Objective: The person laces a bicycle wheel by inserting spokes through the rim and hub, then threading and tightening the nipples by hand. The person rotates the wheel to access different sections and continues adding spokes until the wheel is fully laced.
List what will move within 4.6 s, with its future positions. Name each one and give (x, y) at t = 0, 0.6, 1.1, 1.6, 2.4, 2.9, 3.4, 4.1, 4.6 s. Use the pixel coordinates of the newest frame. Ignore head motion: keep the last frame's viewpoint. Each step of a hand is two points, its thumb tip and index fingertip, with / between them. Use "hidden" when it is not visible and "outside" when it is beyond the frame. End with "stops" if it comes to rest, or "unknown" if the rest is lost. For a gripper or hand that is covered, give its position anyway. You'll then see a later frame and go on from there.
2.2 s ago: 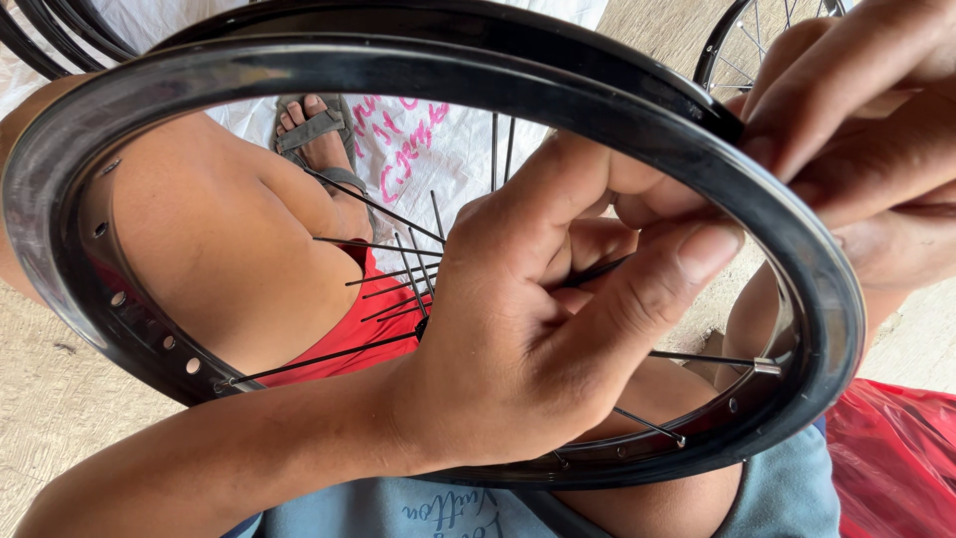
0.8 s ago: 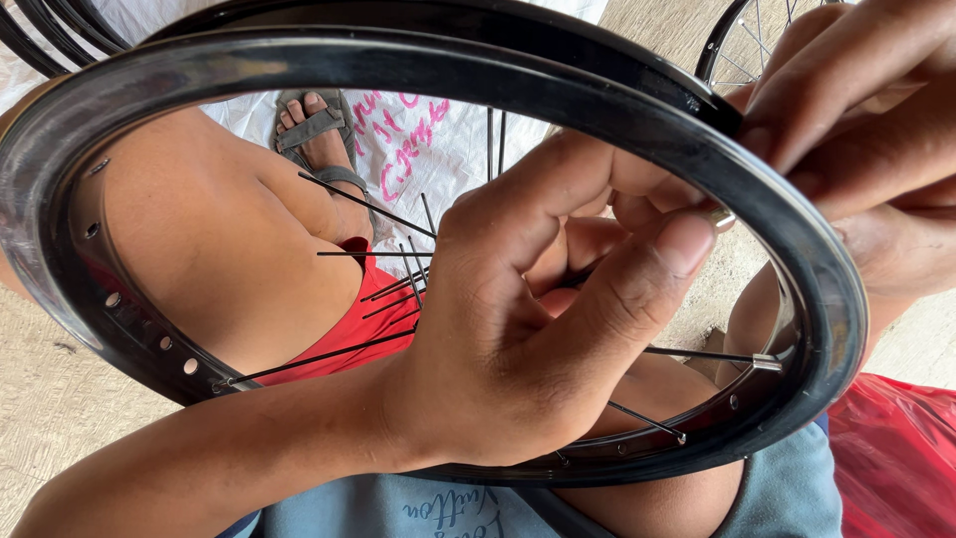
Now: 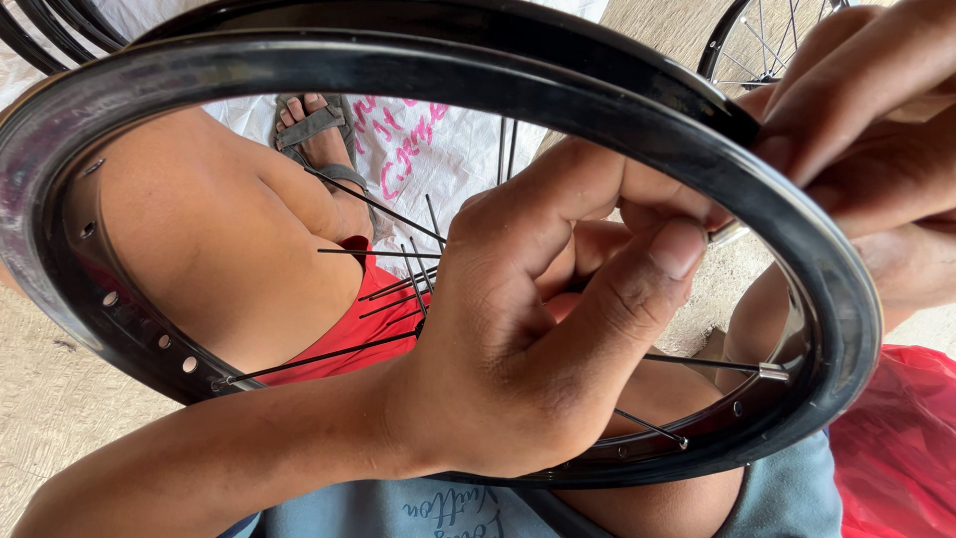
black bicycle wheel, partly laced: (438, 266) (439, 269) (435, 268) (437, 264) (425, 265) (482, 303) (471, 259) (468, 250) (478, 260)
left hand: (660, 257)/(683, 236) (684, 250)/(729, 202) (696, 252)/(722, 200) (687, 269)/(724, 217) (684, 227)/(706, 197) (468, 246)/(469, 143) (426, 209)/(465, 172) (417, 195)/(459, 126) (437, 157)/(476, 140)
right hand: (752, 215)/(758, 169) (748, 210)/(750, 163) (751, 209)/(752, 157) (753, 192)/(754, 139) (746, 226)/(731, 166) (665, 238)/(666, 257) (631, 246)/(635, 248) (648, 247)/(647, 246) (686, 208)/(672, 176)

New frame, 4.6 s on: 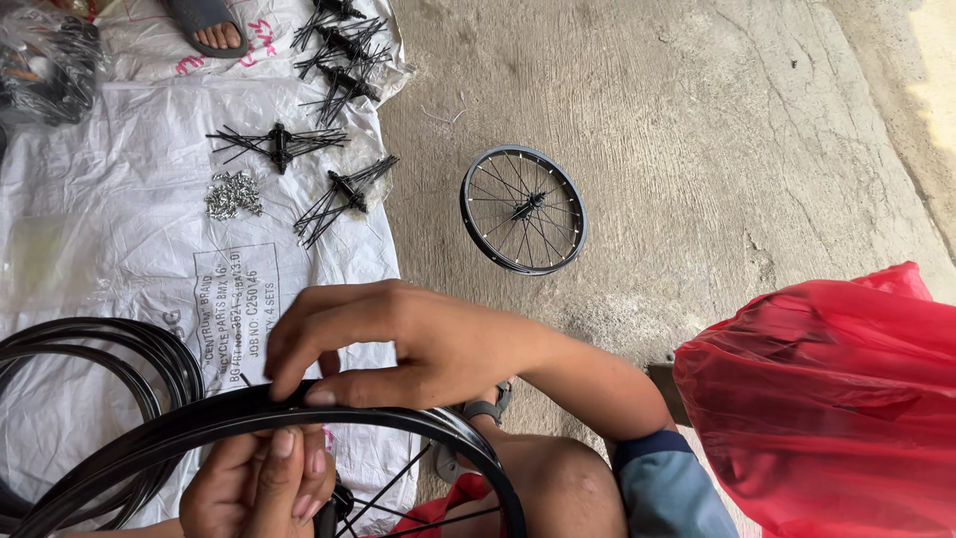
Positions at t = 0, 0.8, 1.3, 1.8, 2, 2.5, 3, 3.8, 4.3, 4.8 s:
black bicycle wheel, partly laced: (299, 486) outside outside outside outside outside outside outside outside outside
silver spoke nipple: hidden hidden (296, 405) (290, 392) (302, 387) hidden hidden hidden hidden hidden
left hand: (275, 436)/(296, 408) (328, 383)/(350, 392) (295, 460)/(315, 415) (256, 421)/(256, 358) (274, 394)/(298, 339) (276, 393)/(253, 384) (267, 394)/(292, 335) (308, 424)/(396, 368) (333, 366)/(378, 370) (305, 360)/(352, 359)
right hand: (320, 402)/(298, 398) outside/(354, 467) (332, 519)/(344, 513) (328, 525)/outside (325, 523)/outside (322, 527)/outside (329, 524)/outside (341, 534)/outside (333, 537)/outside (334, 537)/outside

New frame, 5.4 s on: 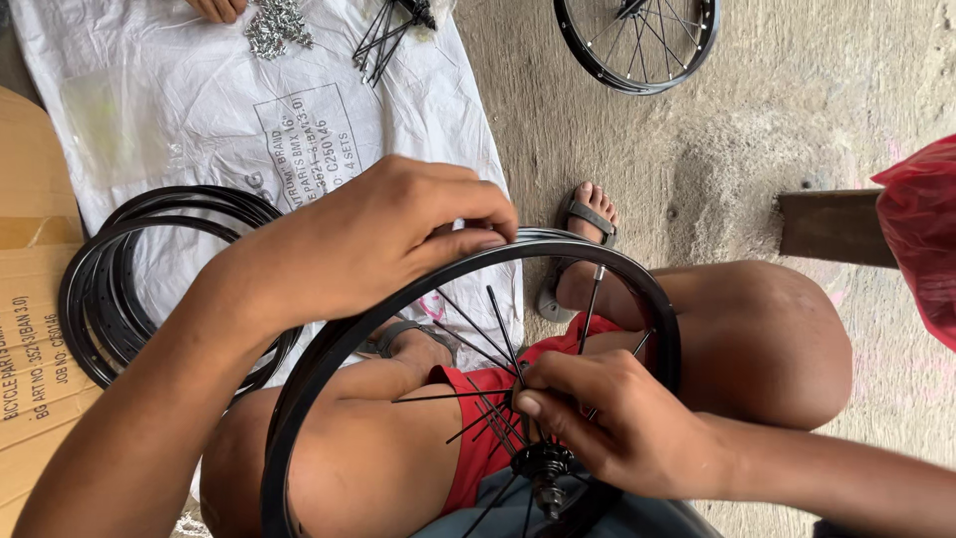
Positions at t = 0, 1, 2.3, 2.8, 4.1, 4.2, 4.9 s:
black bicycle wheel, partly laced: (485, 415) (540, 356) (532, 348) (542, 332) (477, 374) (468, 377) (493, 357)
left hand: (497, 250)/(501, 236) (307, 377)/(294, 349) (295, 423)/(269, 414) (279, 410)/(253, 386) (271, 481)/(249, 434) (258, 478)/(243, 439) (265, 453)/(239, 444)
right hand: (524, 400)/(533, 407) (552, 422)/(522, 388) (545, 423)/(510, 382) (548, 418)/(511, 378) (466, 499)/(437, 414) (443, 507)/(431, 424) (499, 433)/(446, 381)

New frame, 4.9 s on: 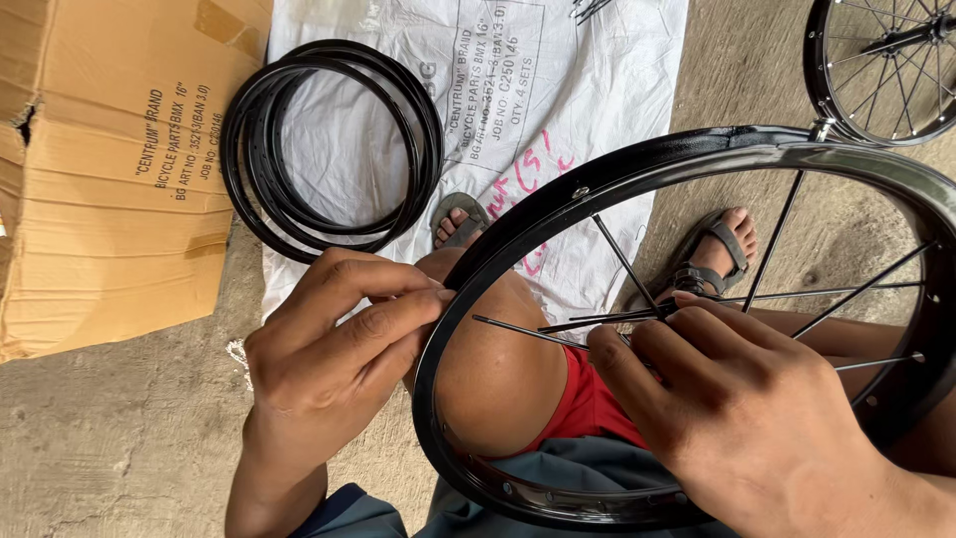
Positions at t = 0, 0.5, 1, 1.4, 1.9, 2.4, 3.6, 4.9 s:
black bicycle wheel, partly laced: (695, 321) (679, 311) (672, 308) (672, 311) (663, 295) (648, 287) (654, 305) (826, 409)
left hand: (425, 310)/(426, 288) (428, 361)/(422, 325) (418, 348)/(407, 327) (435, 370)/(418, 336) (415, 382)/(406, 337) (410, 389)/(392, 344) (436, 359)/(434, 328) (480, 347)/(479, 306)
right hand: (637, 399)/(608, 326) (635, 397)/(607, 337) (623, 398)/(606, 340) (622, 404)/(604, 346) (613, 412)/(586, 345) (604, 405)/(579, 347) (613, 406)/(589, 344) (722, 436)/(709, 427)

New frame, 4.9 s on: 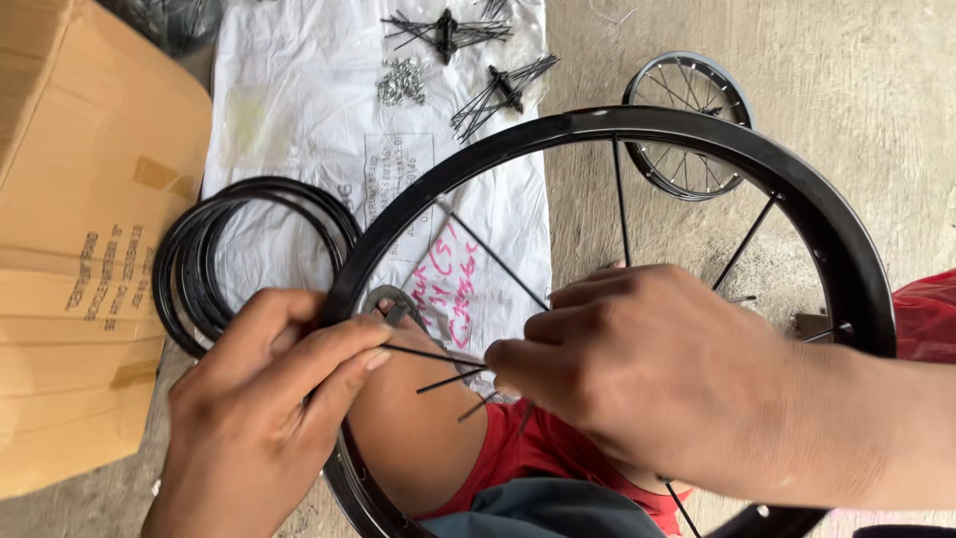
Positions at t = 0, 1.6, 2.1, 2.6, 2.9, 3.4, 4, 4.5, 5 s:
black bicycle wheel, partly laced: (605, 336) (523, 384) (525, 376) (553, 333) (540, 311) (532, 309) (529, 310) (525, 310) (526, 319)
right hand: (547, 375)/(531, 365) (783, 486)/(777, 463) (773, 485)/(766, 462) (624, 387)/(610, 333) (477, 351)/(433, 310) (502, 343)/(449, 310) (485, 350)/(431, 309) (487, 354)/(437, 311) (470, 348)/(417, 311)

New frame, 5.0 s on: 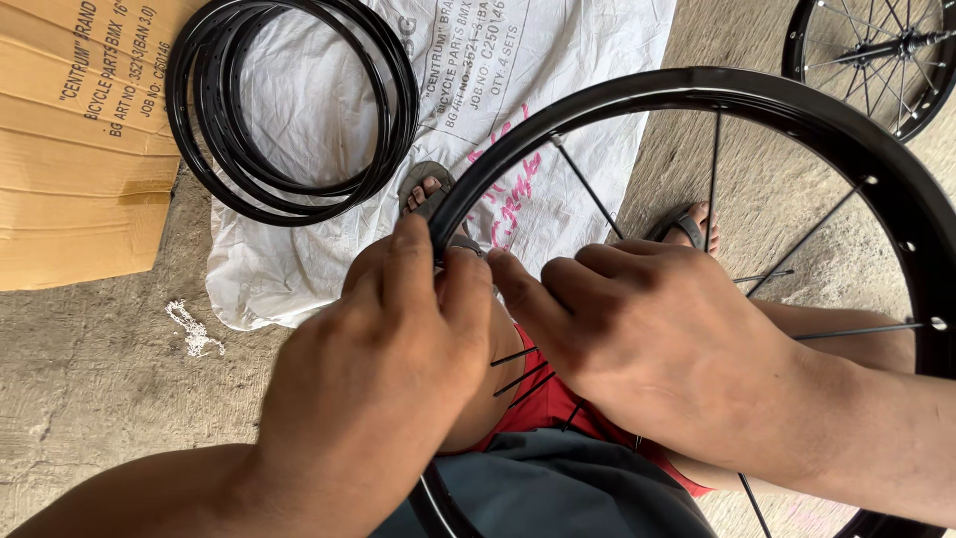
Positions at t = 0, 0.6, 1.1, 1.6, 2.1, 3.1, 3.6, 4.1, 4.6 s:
black bicycle wheel, partly laced: (680, 317) (704, 345) (705, 345) (705, 340) (688, 336) (679, 325) (683, 329) (676, 330) (675, 332)
left hand: (442, 289)/(437, 248) (471, 347)/(479, 307) (473, 331)/(475, 287) (458, 309)/(467, 254) (443, 307)/(460, 271) (431, 332)/(438, 304) (443, 325)/(439, 301) (442, 322)/(401, 287) (445, 327)/(406, 293)
right hand: (573, 320)/(515, 253) (599, 363)/(542, 303) (586, 361)/(530, 303) (593, 362)/(544, 308) (596, 366)/(543, 308) (581, 373)/(533, 305) (583, 371)/(535, 305) (591, 374)/(534, 306) (603, 370)/(539, 310)

